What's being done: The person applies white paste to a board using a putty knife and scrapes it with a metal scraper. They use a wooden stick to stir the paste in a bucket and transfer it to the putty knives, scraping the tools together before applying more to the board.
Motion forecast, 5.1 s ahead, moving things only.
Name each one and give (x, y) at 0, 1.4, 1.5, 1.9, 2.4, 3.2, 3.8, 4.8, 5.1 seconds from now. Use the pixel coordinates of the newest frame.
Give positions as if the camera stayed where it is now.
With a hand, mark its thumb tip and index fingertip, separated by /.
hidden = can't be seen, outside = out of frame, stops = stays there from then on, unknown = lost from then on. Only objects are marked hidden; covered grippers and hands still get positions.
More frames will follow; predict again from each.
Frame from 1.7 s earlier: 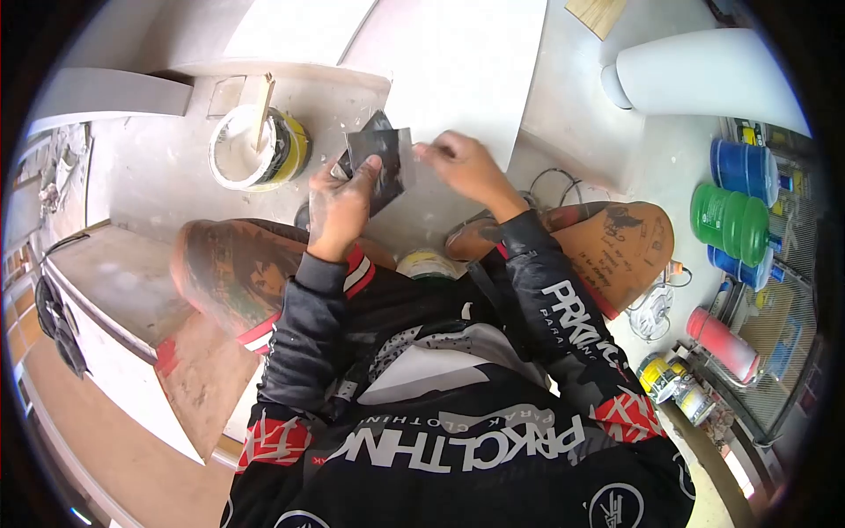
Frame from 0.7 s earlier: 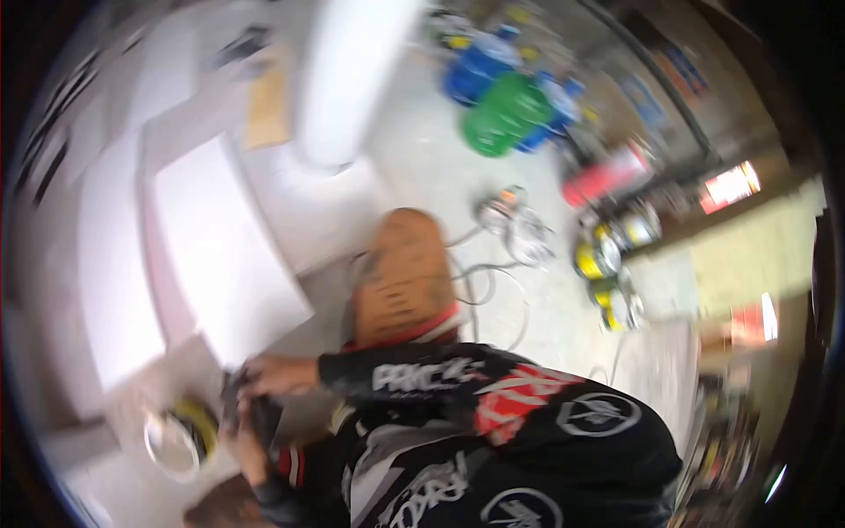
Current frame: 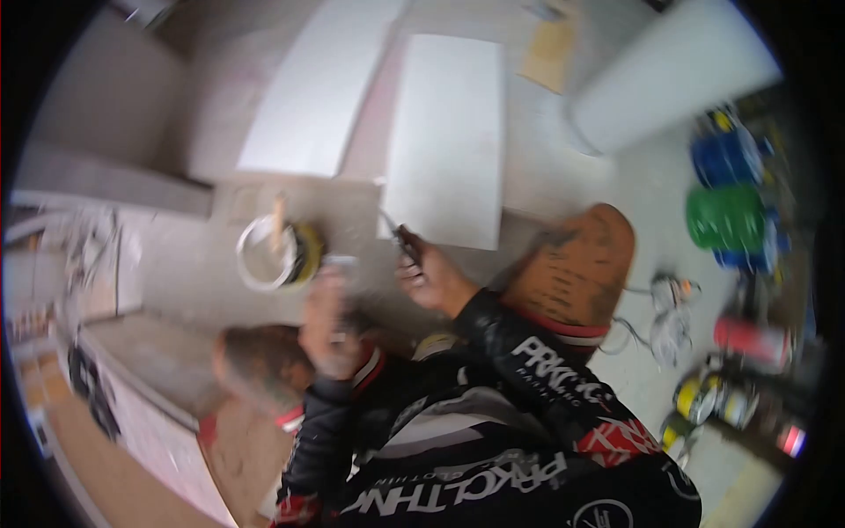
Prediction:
metal scraper blade: (343, 293) (306, 286) (304, 277) (185, 260) (168, 252) (248, 279) (258, 280) (308, 269) (390, 234)
metal scraper blade: (401, 240) (358, 248) (347, 286) (339, 276) (261, 272) (193, 279) (235, 274) (416, 225) (432, 276)
wooden stirring stick: (277, 224) (277, 224) (277, 224) (277, 224) (226, 244) (166, 235) (215, 227) (263, 204) (263, 204)
left hand: (336, 303)/(335, 276) (308, 283)/(293, 259) (299, 276)/(288, 259) (169, 264)/(174, 258) (154, 255)/(161, 249) (222, 272)/(236, 273) (233, 268)/(248, 268) (321, 298)/(321, 258) (365, 219)/(403, 225)
right hand: (399, 241)/(397, 254) (360, 282)/(351, 275) (345, 295)/(343, 294) (315, 240)/(328, 246) (221, 238)/(226, 228) (131, 244)/(139, 225) (191, 241)/(201, 230) (460, 211)/(418, 195) (484, 313)/(448, 315)

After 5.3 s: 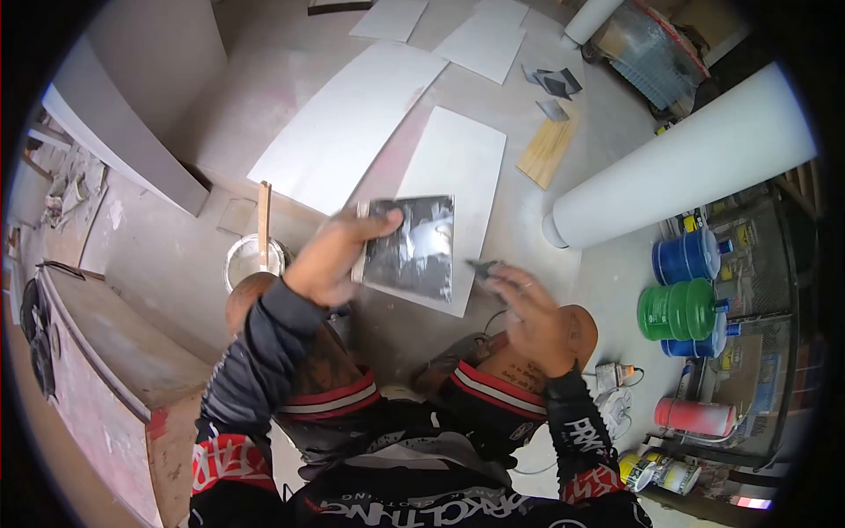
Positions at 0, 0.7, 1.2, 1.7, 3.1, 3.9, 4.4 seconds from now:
metal scraper blade: (411, 247) (320, 127) (305, 143) (312, 137) (387, 150) (411, 189) (460, 157)
metal scraper blade: (482, 269) (493, 134) (490, 137) (499, 126) (451, 240) (480, 255) (473, 233)
left hand: (397, 212)/(411, 221) (289, 114)/(302, 112) (281, 137)/(278, 124) (294, 131)/(285, 120) (364, 131)/(375, 134) (395, 173)/(407, 176) (437, 188)/(454, 155)
right hand: (515, 308)/(492, 282) (506, 139)/(494, 131) (500, 143)/(491, 133) (502, 133)/(496, 125) (465, 251)/(451, 235) (473, 288)/(466, 248) (493, 224)/(483, 217)

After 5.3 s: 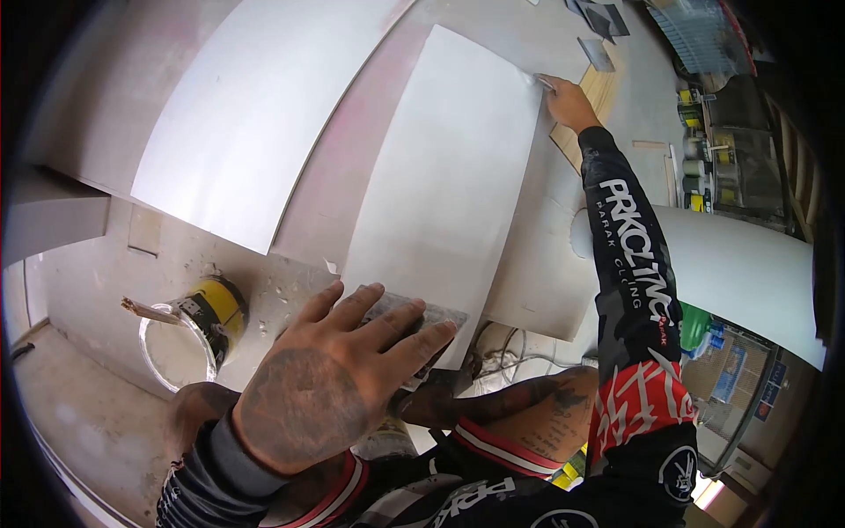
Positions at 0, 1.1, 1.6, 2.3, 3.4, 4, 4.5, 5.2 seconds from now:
metal scraper blade: (420, 330) (421, 360) (426, 348) (478, 349) (259, 218) (337, 203) (362, 319) (392, 385)
metal scraper blade: (543, 83) (519, 162) (482, 285) (447, 399) (550, 102) (515, 120) (464, 290) (425, 416)
left hand: (398, 362)/(439, 321) (397, 377)/(438, 337) (433, 371)/(458, 327) (472, 371)/(472, 322) (143, 212)/(193, 168) (283, 251)/(254, 144) (245, 297)/(300, 262) (313, 389)/(353, 343)
right hand: (554, 92)/(539, 74) (538, 179)/(523, 158) (496, 308)/(488, 280) (460, 407)/(452, 391) (560, 122)/(550, 94) (536, 140)/(517, 116) (489, 306)/(467, 282) (453, 428)/(436, 411)

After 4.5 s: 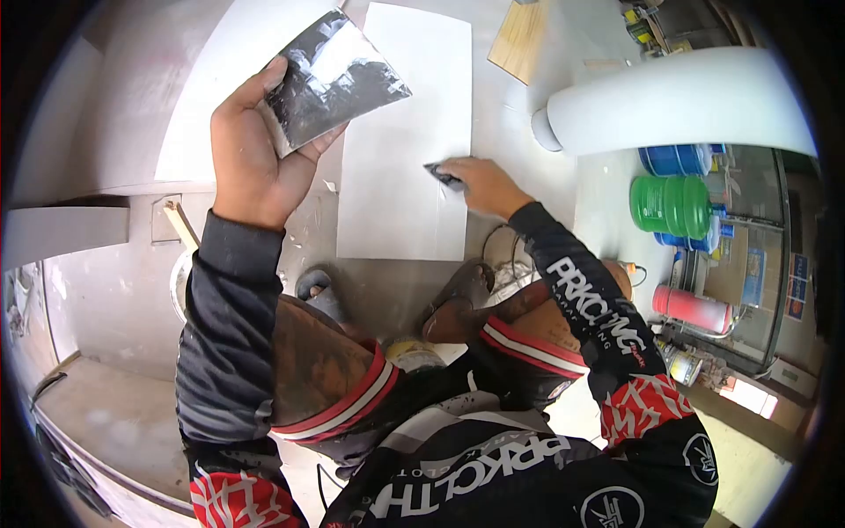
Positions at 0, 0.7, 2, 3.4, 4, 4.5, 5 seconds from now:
metal scraper blade: (333, 82) (359, 131) (422, 191) (332, 224) (344, 230) (347, 233) (313, 219)
metal scraper blade: (444, 176) (440, 304) (501, 285) (477, 245) (481, 237) (486, 246) (515, 226)
shorter white board: (407, 139) (407, 139) (407, 139) (399, 124) (400, 125) (406, 126) (406, 132)
left hand: (278, 68)/(302, 58) (307, 115)/(330, 101) (389, 174)/(402, 164) (321, 215)/(322, 207) (329, 217)/(342, 210) (331, 216)/(335, 211) (299, 210)/(313, 206)
right hand: (469, 185)/(444, 168) (470, 312)/(449, 297) (510, 301)/(499, 271) (490, 214)/(469, 228) (484, 205)/(472, 215) (491, 207)/(474, 222) (511, 190)/(504, 218)

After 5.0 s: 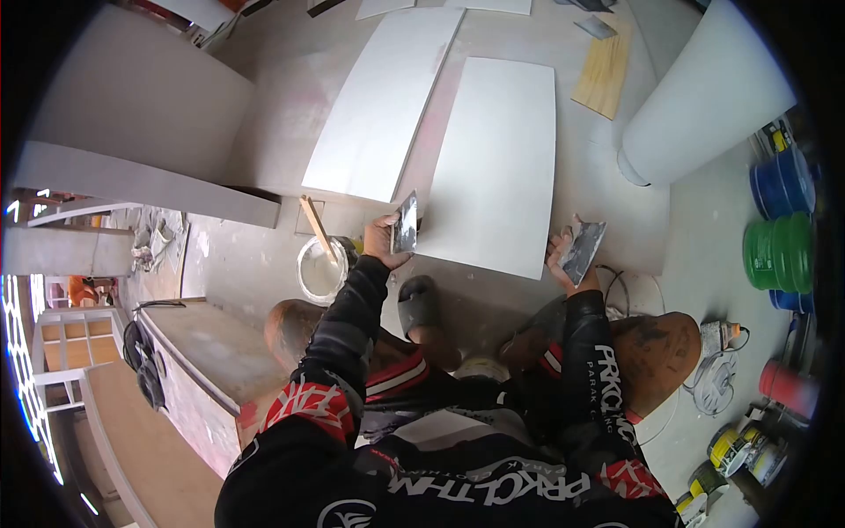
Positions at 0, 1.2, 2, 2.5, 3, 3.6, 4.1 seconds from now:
metal scraper blade: (405, 224) (406, 213) (297, 492) (257, 499) (228, 457) (194, 417) (191, 370)
metal scraper blade: (581, 251) (600, 263) (549, 297) (212, 326) (162, 334) (131, 253) (436, 190)
shorter white board: (491, 165) (499, 134) (218, 227) (185, 369) (214, 396) (186, 373) (186, 373)
left hand: (395, 215)/(407, 215) (384, 198)/(401, 189) (265, 494)/(275, 466) (245, 514)/(234, 469) (229, 481)/(222, 453) (203, 438)/(193, 425) (195, 388)/(191, 376)
right hand: (578, 216)/(569, 241) (605, 213)/(598, 203) (413, 213)/(388, 247) (173, 305)/(200, 333) (145, 344)/(164, 344) (120, 255)/(133, 268) (402, 167)/(407, 200)

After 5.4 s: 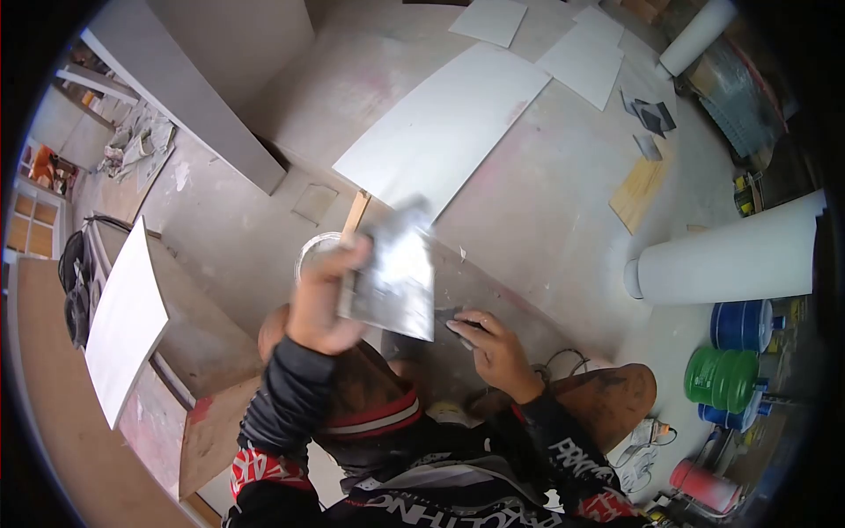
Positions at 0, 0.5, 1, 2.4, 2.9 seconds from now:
metal scraper blade: (393, 275) (313, 159) (334, 173) (453, 332) (451, 329)
metal scraper blade: (461, 333) (427, 243) (419, 231) (544, 370) (529, 387)
long white board: (442, 125) (442, 125) (431, 111) (567, 246) (560, 250)
left hand: (364, 254)/(383, 240) (299, 151)/(309, 147) (322, 161)/(333, 160) (434, 317)/(444, 316) (431, 314)/(435, 316)
right hand: (483, 339)/(459, 323) (448, 243)/(442, 238) (442, 233)/(441, 226) (566, 367)/(562, 372) (554, 373)/(547, 381)

